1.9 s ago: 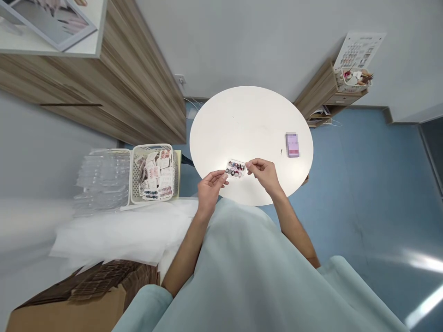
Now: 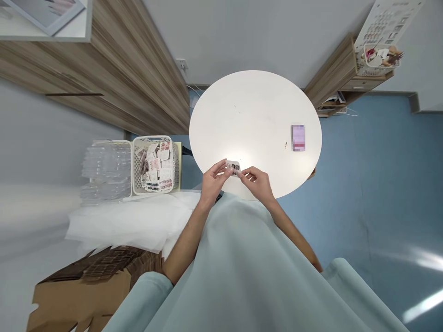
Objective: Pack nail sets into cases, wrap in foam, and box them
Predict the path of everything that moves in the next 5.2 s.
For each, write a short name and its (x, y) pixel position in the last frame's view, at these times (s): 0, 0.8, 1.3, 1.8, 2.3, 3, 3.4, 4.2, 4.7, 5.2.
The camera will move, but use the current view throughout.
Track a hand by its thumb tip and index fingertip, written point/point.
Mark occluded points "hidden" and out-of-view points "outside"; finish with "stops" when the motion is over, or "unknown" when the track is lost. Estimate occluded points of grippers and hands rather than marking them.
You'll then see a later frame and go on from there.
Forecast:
white card of dark press-on nails: (233, 168) (221, 175) stops
clear hinged plastic case: hidden hidden hidden hidden hidden (130, 182) (200, 175) (239, 171) (236, 179) (233, 188)
left hand: (233, 168)/(228, 160) (218, 176)/(215, 175) (202, 181)/(202, 177) (125, 189)/(121, 182) (120, 178)/(105, 173) (142, 187)/(109, 176) (204, 186)/(182, 166) (245, 173)/(236, 162) (241, 184)/(237, 170) (232, 193)/(233, 177)
right hand: (238, 173)/(241, 177) (225, 177)/(226, 179) (218, 177)/(220, 177) (171, 180)/(175, 179) (157, 185)/(162, 183) (165, 184)/(171, 184) (210, 172)/(214, 177) (245, 184)/(247, 176) (239, 194)/(239, 178) (237, 200)/(236, 186)

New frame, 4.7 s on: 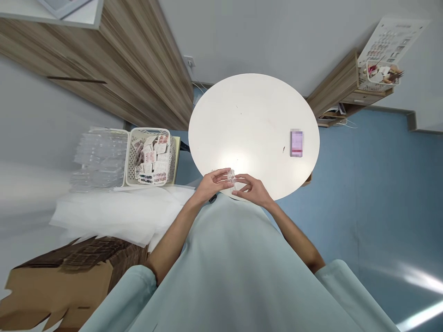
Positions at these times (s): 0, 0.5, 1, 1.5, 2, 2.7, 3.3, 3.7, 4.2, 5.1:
white card of dark press-on nails: (216, 174) (216, 174) (216, 174) (216, 174) (216, 174) (217, 175) (243, 167) (239, 179) (242, 183) (233, 189)
clear hinged plastic case: (230, 178) (227, 187) (234, 182) (227, 182) (197, 186) (180, 188) (226, 175) (238, 172) (242, 173) (234, 180)
left hand: (234, 184)/(232, 170) (224, 191)/(228, 176) (221, 196)/(225, 176) (220, 194)/(220, 173) (192, 193)/(192, 176) (175, 194)/(175, 179) (220, 184)/(221, 166) (234, 185)/(234, 162) (239, 185)/(239, 163) (225, 182)/(228, 171)
right hand: (232, 194)/(233, 177) (229, 200)/(230, 185) (238, 175)/(239, 179) (229, 175)/(232, 181) (217, 170)/(219, 172) (220, 176)/(222, 172) (245, 169)/(252, 166) (243, 178)/(245, 174) (246, 182)/(243, 180) (243, 164)/(244, 165)

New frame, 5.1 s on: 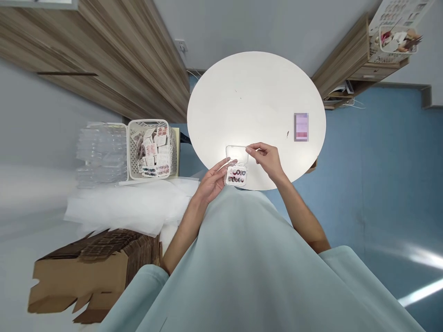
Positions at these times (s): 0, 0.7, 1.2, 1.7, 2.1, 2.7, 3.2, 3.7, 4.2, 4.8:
white card of dark press-on nails: (237, 175) (239, 167) (239, 165) (227, 165) (216, 163) stops
clear hinged plastic case: (237, 166) (239, 167) (238, 166) (227, 164) (216, 162) stops
white foam sheet: hidden hidden hidden hidden hidden hidden hidden (133, 206) (120, 214) (210, 153)
left hand: (228, 169)/(231, 158) (230, 164)/(234, 155) (232, 167)/(231, 158) (221, 170)/(218, 167) (211, 167)/(210, 166) (209, 173)/(209, 168) (150, 204)/(142, 199) (149, 204)/(149, 198) (138, 210)/(144, 202) (212, 167)/(200, 160)
right hand: (246, 148)/(247, 151) (248, 176)/(252, 173) (245, 172)/(247, 179) (231, 171)/(235, 178) (220, 169)/(222, 174) (222, 169)/(224, 176) (182, 183)/(186, 185) (158, 200)/(162, 201) (139, 196)/(149, 184) (220, 152)/(225, 156)

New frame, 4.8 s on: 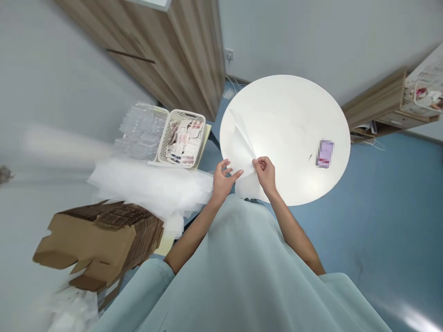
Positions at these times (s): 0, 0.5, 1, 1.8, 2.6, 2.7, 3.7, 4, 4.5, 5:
white card of dark press-on nails: (238, 168) (238, 168) (240, 168) (243, 169) (264, 176) (264, 176) hidden hidden hidden hidden
clear hinged plastic case: (238, 168) (238, 168) (240, 168) (243, 169) (264, 176) (264, 175) (261, 177) (261, 177) hidden hidden
white foam sheet: (244, 157) (291, 155) (276, 159) (271, 158) (275, 162) (276, 162) (267, 159) (267, 159) (267, 160) (265, 163)
left hand: (242, 170)/(231, 160) (287, 163)/(282, 166) (264, 155)/(259, 155) (239, 176)/(243, 162) (258, 181)/(266, 171) (259, 181)/(267, 171) (254, 173)/(253, 175) (254, 172)/(253, 173) (264, 189)/(267, 178) (254, 187)/(264, 178)
right hand: (254, 159)/(256, 163) (294, 164)/(285, 172) (291, 165)/(288, 165) (286, 167)/(289, 161) (284, 184)/(283, 186) (283, 183)/(281, 185) (268, 178)/(268, 179) (266, 177)/(267, 178) (267, 179)/(268, 180) (274, 188)/(267, 179)

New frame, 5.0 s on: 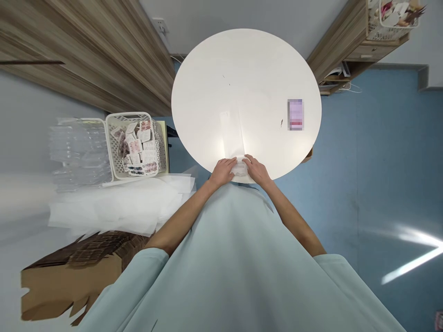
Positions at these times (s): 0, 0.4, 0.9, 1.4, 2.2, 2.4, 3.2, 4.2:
white foam sheet: (235, 145) (232, 140) (232, 135) (230, 133) (234, 146) (233, 142) (235, 144) (235, 148)
left hand: (231, 174)/(239, 161) (232, 165)/(235, 160) (231, 153)/(226, 151) (232, 155)/(236, 145) (233, 165)/(232, 156) (231, 155)/(228, 158) (232, 155)/(235, 143) (231, 153)/(228, 156)
right hand: (252, 168)/(242, 161) (246, 162)/(242, 158) (242, 153)/(244, 150) (238, 150)/(235, 140) (238, 163)/(238, 157) (241, 156)/(240, 155) (239, 159)/(236, 144) (242, 152)/(243, 152)

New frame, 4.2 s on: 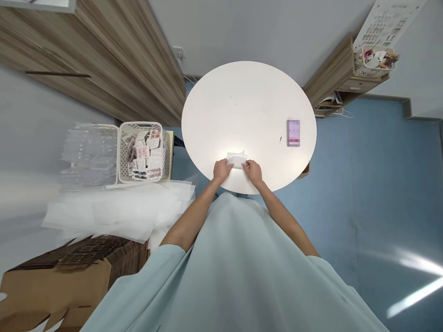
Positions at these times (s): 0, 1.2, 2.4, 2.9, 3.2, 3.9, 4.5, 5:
white foam sheet: (237, 160) (214, 169) stops
brown cardboard box blank: (53, 291) (53, 291) (53, 291) (58, 298) (57, 292) outside (218, 162) (250, 153)
left hand: (233, 164)/(230, 167) (209, 178)/(207, 170) (102, 287)/(96, 282) (92, 294)/(107, 280) (98, 291)/(111, 278) outside (225, 192)/(239, 182) (249, 177)/(258, 172)
right hand: (243, 164)/(244, 164) (220, 181)/(216, 173) (122, 271)/(117, 260) (106, 296)/(100, 287) (120, 282)/(121, 274) outside/(29, 301) (252, 174)/(251, 175) (270, 168)/(269, 170)

